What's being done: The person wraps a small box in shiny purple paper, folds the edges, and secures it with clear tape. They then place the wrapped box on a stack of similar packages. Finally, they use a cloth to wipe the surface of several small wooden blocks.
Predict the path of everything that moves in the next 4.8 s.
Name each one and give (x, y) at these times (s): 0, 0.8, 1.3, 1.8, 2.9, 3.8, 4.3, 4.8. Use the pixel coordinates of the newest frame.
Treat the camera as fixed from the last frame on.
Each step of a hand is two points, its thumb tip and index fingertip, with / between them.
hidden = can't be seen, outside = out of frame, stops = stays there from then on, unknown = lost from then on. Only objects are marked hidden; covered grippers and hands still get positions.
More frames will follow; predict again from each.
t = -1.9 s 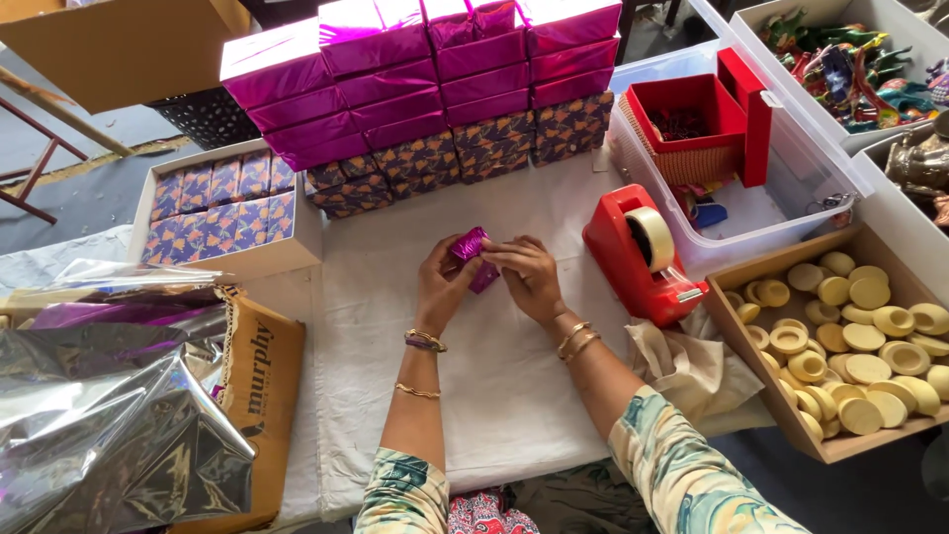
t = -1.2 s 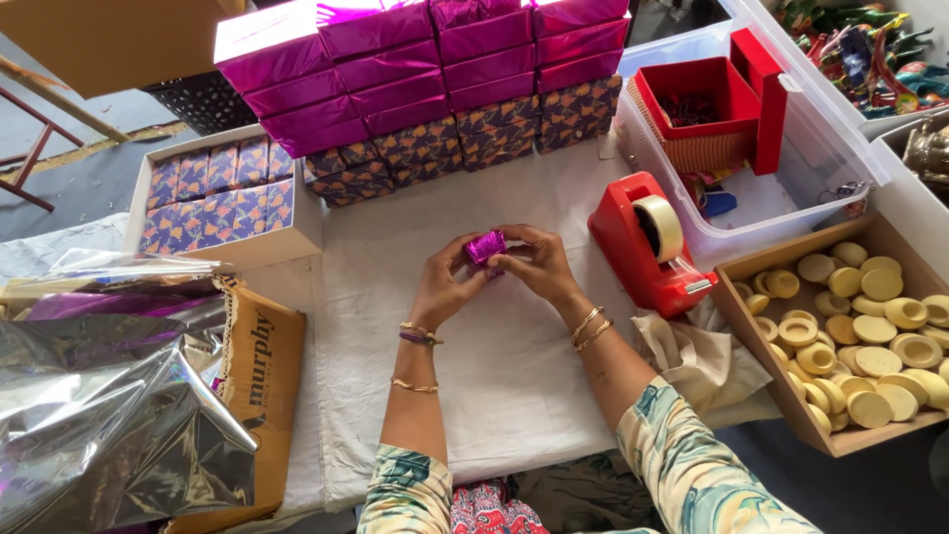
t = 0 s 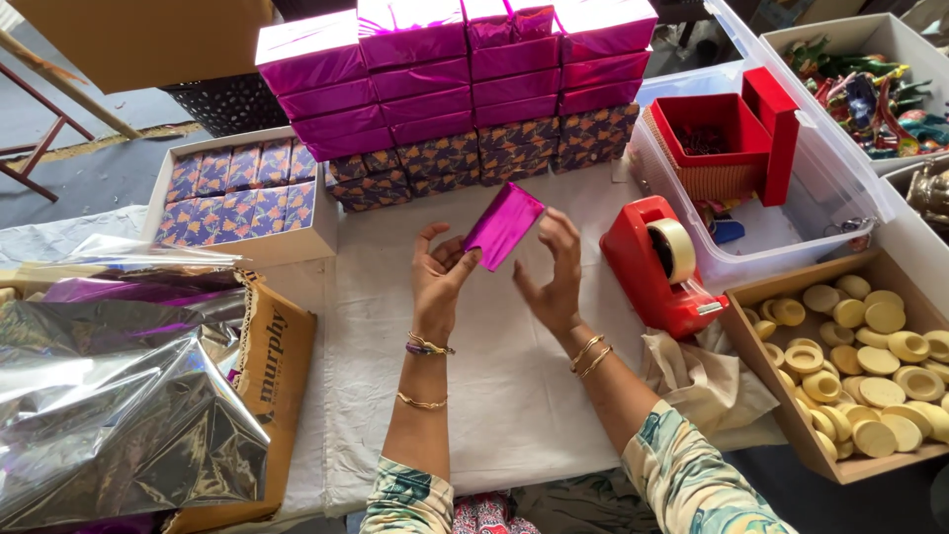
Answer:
small box wrapped in shiny purple paper: (503, 225) (501, 253) (499, 257) (499, 250) (523, 269) (590, 294) (573, 306) (582, 301)
strip of clear tape: hidden hidden hidden (721, 296) (719, 296) (597, 294) hidden hidden
left hand: (476, 251)/(449, 226) (469, 252)/(451, 232) (469, 255)/(453, 240) (482, 252)/(456, 242) (499, 287)/(482, 262) (560, 312)/(567, 299) (563, 322)/(549, 248) (567, 320)/(547, 247)
right hand: (513, 263)/(537, 229) (524, 253)/(518, 237) (531, 254)/(553, 217) (740, 286)/(747, 287) (730, 308)/(758, 289) (623, 305)/(617, 296) (574, 301)/(593, 270) (588, 304)/(602, 277)

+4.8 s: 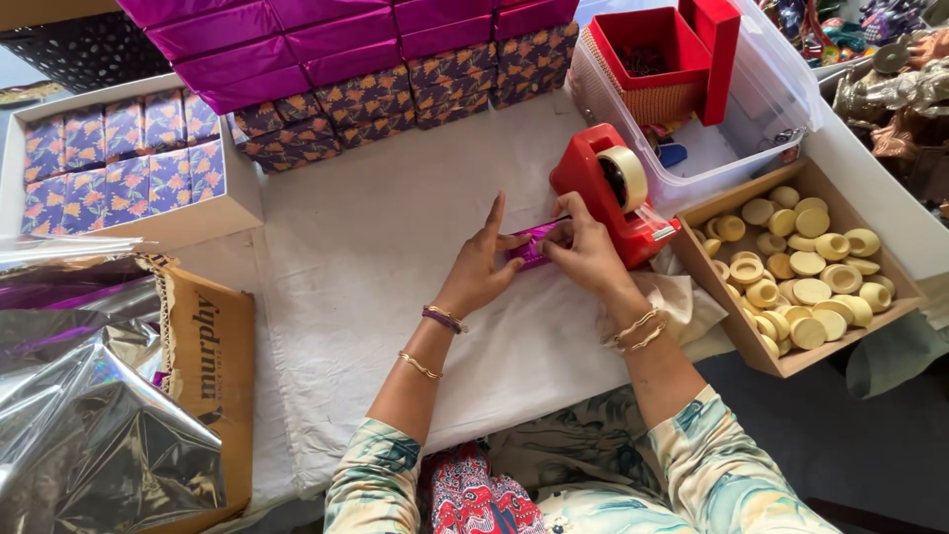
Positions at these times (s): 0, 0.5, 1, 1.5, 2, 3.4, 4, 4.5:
small box wrapped in shiny purple paper: (535, 243) (537, 243) (534, 243) (486, 223) (480, 223) (498, 139) outside outside
left hand: (522, 264)/(495, 190) (519, 255)/(510, 214) (518, 244)/(498, 201) (470, 241)/(465, 207) (467, 269)/(434, 185) (433, 254)/(416, 199) (437, 244)/(426, 195) (442, 249)/(428, 199)
right hand: (541, 245)/(554, 217) (546, 242)/(567, 212) (556, 256)/(548, 215) (509, 248)/(524, 219) (503, 211)/(509, 177) (512, 180)/(537, 141) outside outside

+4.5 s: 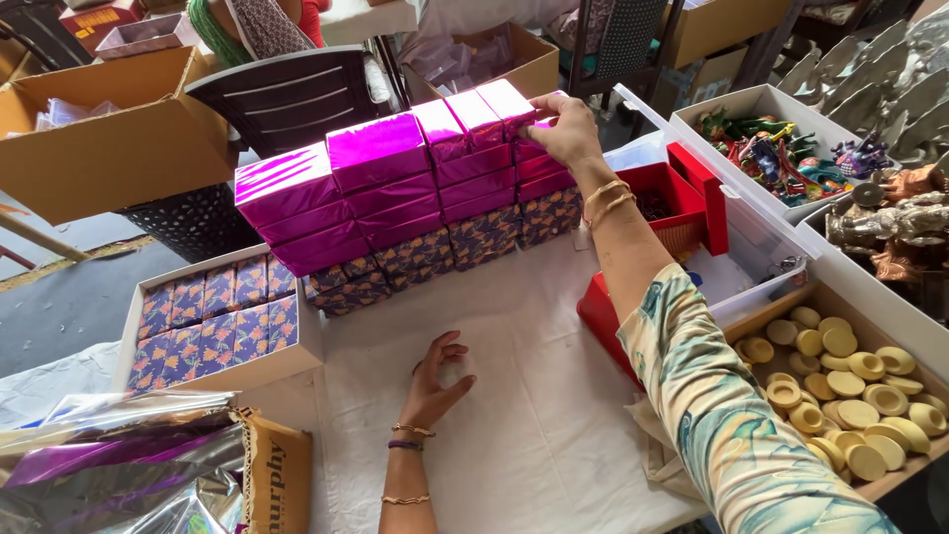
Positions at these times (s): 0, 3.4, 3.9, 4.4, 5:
beige wiping cloth: (657, 442) (506, 415) (502, 412) (495, 410) (494, 421)
right hand: (523, 132)/(532, 102) (472, 469)/(458, 443) (467, 465)/(458, 442) (463, 462)/(453, 440) (475, 454)/(472, 403)

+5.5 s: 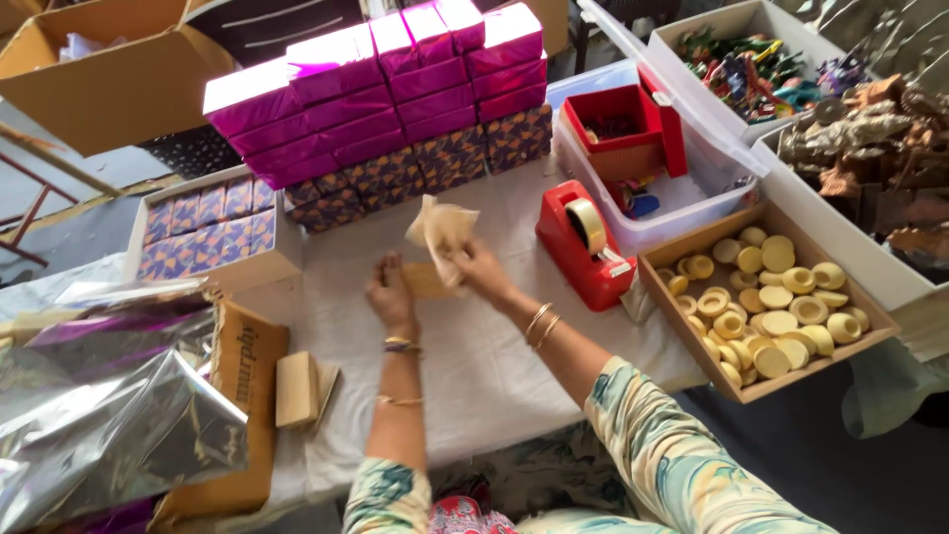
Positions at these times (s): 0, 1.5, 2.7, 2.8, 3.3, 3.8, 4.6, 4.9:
beige wiping cloth: (442, 234) (458, 249) (482, 231) (473, 243) (489, 226) (448, 252) (468, 286) (442, 278)
wooden block with swivel lid and two hollows: (424, 279) (453, 274) (467, 265) (447, 256) (475, 278) (435, 265) (462, 243) (447, 243)
left hand: (393, 260)/(395, 256) (465, 269)/(451, 251) (476, 266)/(452, 254) (456, 262)/(442, 257) (458, 262)/(455, 246) (439, 261)/(438, 251) (487, 277)/(478, 249) (463, 271)/(466, 254)
right hand: (450, 260)/(444, 239) (475, 241)/(458, 231) (486, 247)/(482, 242) (470, 259)/(466, 254) (500, 238)/(489, 225) (459, 265)/(449, 261) (477, 261)/(474, 262) (444, 306)/(434, 284)

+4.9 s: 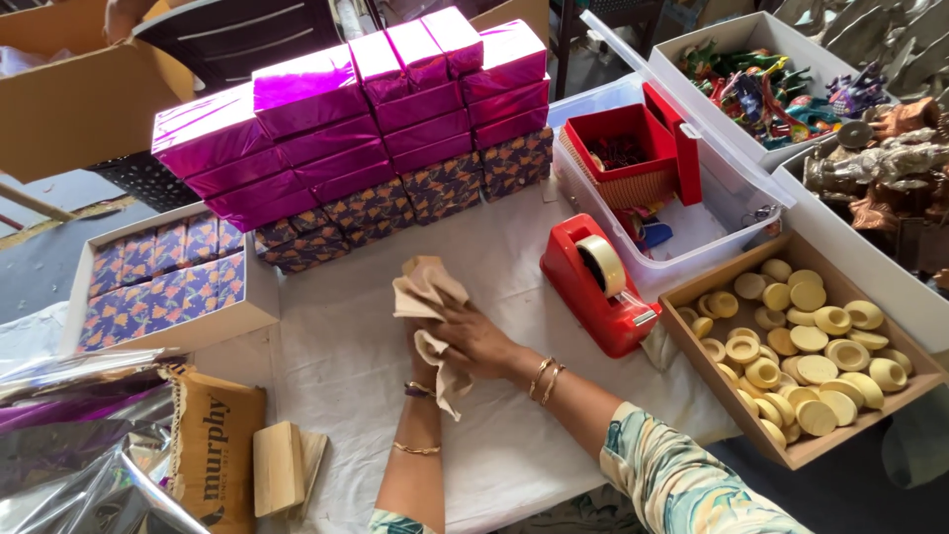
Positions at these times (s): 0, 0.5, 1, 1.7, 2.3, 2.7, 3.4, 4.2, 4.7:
beige wiping cloth: (432, 314) (442, 322) (446, 330) (470, 367) (477, 395) (481, 264) (479, 313) (473, 303) (431, 302)
wooden block with swivel lid and two hollows: (436, 275) (409, 275) (410, 273) (439, 283) (332, 316) (462, 294) (450, 301) (447, 302) (425, 303)
left hand: (454, 304)/(456, 283) (452, 306)/(450, 279) (469, 307)/(459, 275) (442, 300)/(420, 273) (302, 332)/(306, 305) (450, 294)/(439, 268) (440, 295)/(430, 263) (435, 299)/(435, 268) (390, 299)/(404, 278)
right hand: (436, 346)/(424, 322) (441, 327)/(425, 295) (450, 312)/(434, 278) (446, 309)/(449, 273) (478, 373)/(435, 336) (489, 281)/(488, 262) (471, 297)/(459, 287) (479, 284)/(467, 281) (436, 331)/(433, 311)

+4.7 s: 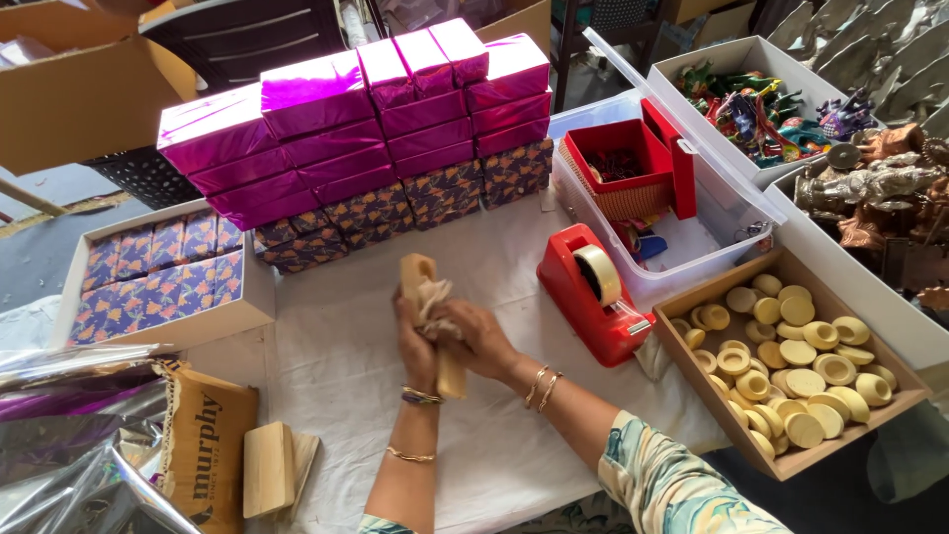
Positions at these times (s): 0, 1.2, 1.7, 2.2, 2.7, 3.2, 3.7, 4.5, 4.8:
beige wiping cloth: (434, 306) (437, 280) (475, 332) (481, 272) (439, 316) (450, 285) (440, 283) (483, 257) (493, 259)
wooden block with swivel lid and two hollows: (427, 307) (439, 341) (454, 306) (459, 312) (407, 299) (443, 322) (437, 318) (457, 319) (467, 313)
left hand: (393, 302)/(407, 282) (413, 297)/(432, 281) (443, 301)/(435, 268) (452, 303)/(446, 274) (411, 300)/(401, 274) (407, 306)/(415, 286) (411, 302)/(416, 282) (439, 296)/(445, 272) (463, 306)/(453, 273)
right hand: (438, 336)/(436, 315) (454, 320)/(446, 303) (469, 302)/(458, 298) (470, 297)/(466, 289) (452, 318)/(442, 321) (447, 309)/(446, 307) (446, 324)/(443, 314) (472, 291)/(472, 284) (475, 289)/(469, 284)

